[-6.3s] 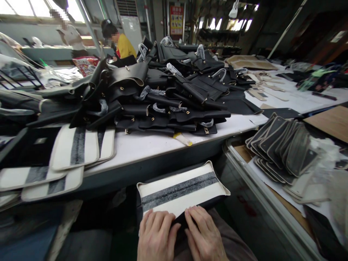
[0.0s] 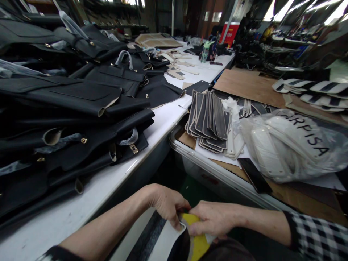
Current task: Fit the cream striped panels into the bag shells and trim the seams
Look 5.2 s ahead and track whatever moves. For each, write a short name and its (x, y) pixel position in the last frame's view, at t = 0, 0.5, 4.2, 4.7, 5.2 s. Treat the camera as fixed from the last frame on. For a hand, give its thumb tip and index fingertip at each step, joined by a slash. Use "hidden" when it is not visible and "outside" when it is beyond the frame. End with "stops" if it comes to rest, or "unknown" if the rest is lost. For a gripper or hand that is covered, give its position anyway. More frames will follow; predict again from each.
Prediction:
black bag shell with cream striped panel: (155, 238) (153, 238) outside (150, 241) (147, 246)
yellow scraper tool with white handle: (199, 235) (193, 241) (146, 193) (155, 188) (162, 184)
left hand: (180, 243)/(192, 222) (174, 234)/(189, 221) (139, 211)/(146, 201) (143, 209)/(153, 210) (143, 213)/(147, 221)
right hand: (192, 234)/(201, 237) (188, 235)/(189, 242) (143, 199)/(145, 212) unknown

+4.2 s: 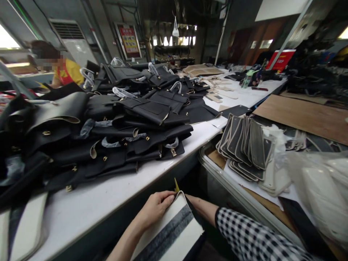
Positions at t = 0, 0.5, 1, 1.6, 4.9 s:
black bag shell with cream striped panel: (170, 232) (178, 223) (176, 224) (178, 221) outside
yellow scraper tool with white handle: (177, 188) (184, 188) (190, 187) (190, 187) outside
left hand: (174, 195)/(178, 193) (177, 197)/(181, 203) (177, 199)/(177, 208) (179, 200)/(179, 187) outside

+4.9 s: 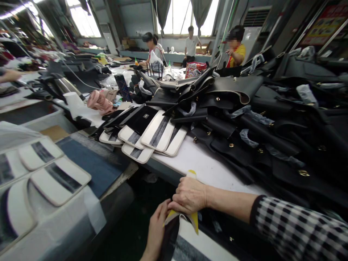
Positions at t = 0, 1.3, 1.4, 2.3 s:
black bag shell with cream striped panel: (188, 245) (196, 259) outside outside
yellow scraper tool with white handle: (189, 209) (196, 219) (198, 227) (209, 211)
left hand: (164, 203)/(172, 199) (179, 226)/(180, 230) (181, 227)/(180, 236) (184, 220)/(189, 211)
right hand: (170, 207)/(181, 203) (173, 213)/(186, 214) (175, 215)/(186, 219) (200, 195)/(196, 212)

